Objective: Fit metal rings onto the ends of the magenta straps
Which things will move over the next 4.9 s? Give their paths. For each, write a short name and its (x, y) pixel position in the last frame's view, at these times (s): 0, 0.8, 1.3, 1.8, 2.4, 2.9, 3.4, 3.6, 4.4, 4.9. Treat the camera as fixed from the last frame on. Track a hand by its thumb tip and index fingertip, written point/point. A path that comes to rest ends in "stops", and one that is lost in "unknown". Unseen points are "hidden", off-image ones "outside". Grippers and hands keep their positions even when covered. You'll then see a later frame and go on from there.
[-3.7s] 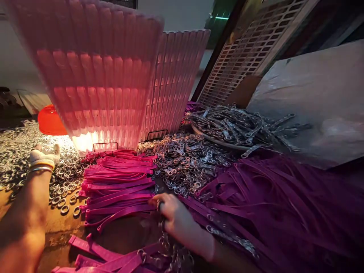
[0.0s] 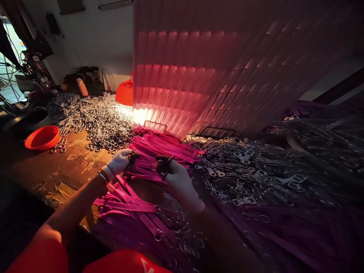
handful of metal rings: (132, 159) (152, 208) (149, 200) (148, 201) (136, 178) (166, 193) (159, 216) (151, 215) hidden hidden
magenta strap: hidden hidden hidden (155, 179) (173, 191) (182, 192) (166, 198) (148, 184) (144, 181) (144, 181)
left hand: (139, 154)/(141, 158) (166, 195)/(165, 202) (163, 190)/(159, 194) (164, 190)/(161, 197) (137, 168)/(144, 166) (179, 184)/(182, 183) (180, 205)/(182, 205) (169, 199)/(166, 205) (156, 206)/(161, 211) (168, 205)/(169, 210)
right hand: (159, 169)/(155, 159) (177, 202)/(170, 202) (165, 193)/(165, 199) (168, 187)/(167, 190) (194, 208)/(188, 203) (193, 199)/(190, 200) (186, 215)/(179, 207) (184, 222)/(171, 206) (179, 217)/(175, 212) (182, 210)/(174, 200)

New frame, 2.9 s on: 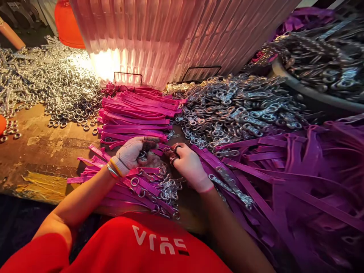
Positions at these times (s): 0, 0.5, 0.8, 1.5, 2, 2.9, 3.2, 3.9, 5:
handful of metal rings: (142, 157) (136, 181) (129, 182) hidden hidden (109, 168) hidden hidden (135, 196)
magenta strap: (159, 150) (143, 162) (123, 153) (121, 150) (121, 150) (137, 167) (138, 169) (138, 169) hidden
metal clasp: hidden hidden hidden hidden hidden hidden hidden (192, 140) (157, 177)
left hand: (154, 144)/(157, 142) (155, 165)/(159, 163) (144, 163)/(144, 167) (135, 171)/(141, 173) (146, 167)/(148, 171) (126, 158)/(128, 157) (129, 175)/(129, 178) (130, 188)/(131, 188) (152, 177)/(151, 181)
right hand: (170, 154)/(168, 155) (162, 173)/(155, 167) (161, 178)/(148, 167) (158, 174)/(154, 170) (159, 167)/(152, 160) (168, 176)/(170, 175) (191, 132)/(189, 132) (192, 148)/(188, 139) (155, 187)/(152, 185)

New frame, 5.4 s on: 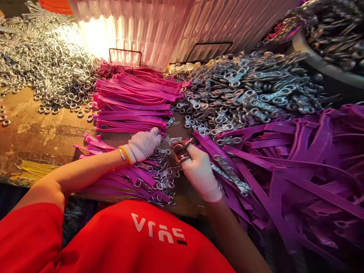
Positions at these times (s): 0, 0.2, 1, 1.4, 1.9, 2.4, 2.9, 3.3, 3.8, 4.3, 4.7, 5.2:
handful of metal rings: hidden hidden hidden (130, 166) (122, 174) (123, 173) (123, 172) hidden hidden hidden hidden hidden
magenta strap: hidden hidden (132, 133) (146, 148) (117, 144) (124, 141) (129, 141) (130, 143) (132, 143) (136, 158) (132, 164) (132, 164)
metal clasp: (179, 144) (176, 146) (181, 151) (157, 150) (143, 157) (145, 154) (143, 153) (146, 152) (146, 158) (162, 165) hidden hidden
left hand: (155, 143)/(157, 139) (159, 143)/(159, 137) (165, 136)/(163, 134) (148, 149)/(144, 158) (138, 153)/(133, 166) (139, 159)/(134, 164) (138, 154)/(133, 165) (141, 163)/(136, 169) (141, 162)/(138, 169) (111, 166)/(123, 167) (106, 178)/(118, 172) (119, 175)/(126, 174)
right hand: (176, 148)/(171, 150) (174, 149)/(167, 146) (180, 157)/(174, 148) (158, 159)/(148, 146) (153, 165)/(144, 162) (155, 160)/(151, 165) (149, 162)/(142, 159) (151, 162)/(149, 162) (155, 167)/(153, 165) (167, 186)/(168, 185) (176, 130)/(170, 128) (182, 129)/(177, 125)

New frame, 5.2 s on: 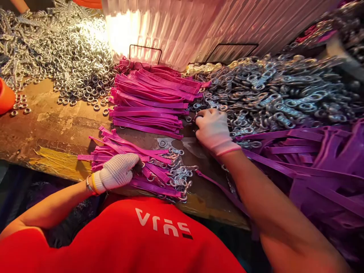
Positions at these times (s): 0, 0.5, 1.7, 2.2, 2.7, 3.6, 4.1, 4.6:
handful of metal rings: hidden (137, 182) (154, 169) (144, 175) (133, 182) (133, 188) hidden hidden
magenta strap: hidden hidden hidden hidden (177, 175) (163, 197) (166, 201) (161, 195)
metal clasp: (197, 116) (169, 161) (173, 160) (201, 151) (183, 164) (162, 161) (166, 161) (166, 162)
left hand: (133, 167)/(139, 167) (165, 167)/(162, 174) (178, 155)/(171, 162) (183, 144)/(187, 140) (160, 163)/(162, 172) (158, 166)/(146, 180) (159, 174)/(161, 178) (162, 170)/(157, 179)
right hand: (199, 128)/(194, 124) (160, 175)/(160, 160) (172, 173)/(172, 174) (207, 152)/(196, 149) (194, 173)/(180, 184) (166, 176)/(165, 179) (171, 175)/(168, 174) (176, 172)/(170, 172)

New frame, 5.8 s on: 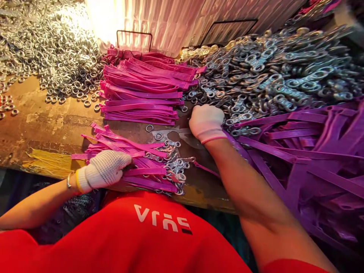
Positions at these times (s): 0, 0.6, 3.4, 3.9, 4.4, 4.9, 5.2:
magenta strap: hidden hidden (61, 186) (76, 135) (70, 138) (141, 154) (158, 149)
right hand: (195, 118)/(197, 116) (199, 110)/(198, 109) (181, 154)/(172, 145) unknown

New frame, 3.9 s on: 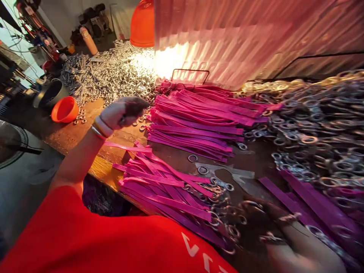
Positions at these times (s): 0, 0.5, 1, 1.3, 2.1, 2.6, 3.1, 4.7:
magenta strap: (128, 147) (121, 148) (192, 185) (211, 186) (214, 166) (242, 185) (242, 186) (191, 184)
left hand: (142, 112)/(150, 113) (144, 156)/(150, 151) (198, 171)/(192, 180) (215, 181)/(209, 183) (201, 183)/(193, 187) (200, 183)/(195, 189) (205, 183)/(203, 189) (160, 187)/(162, 185)

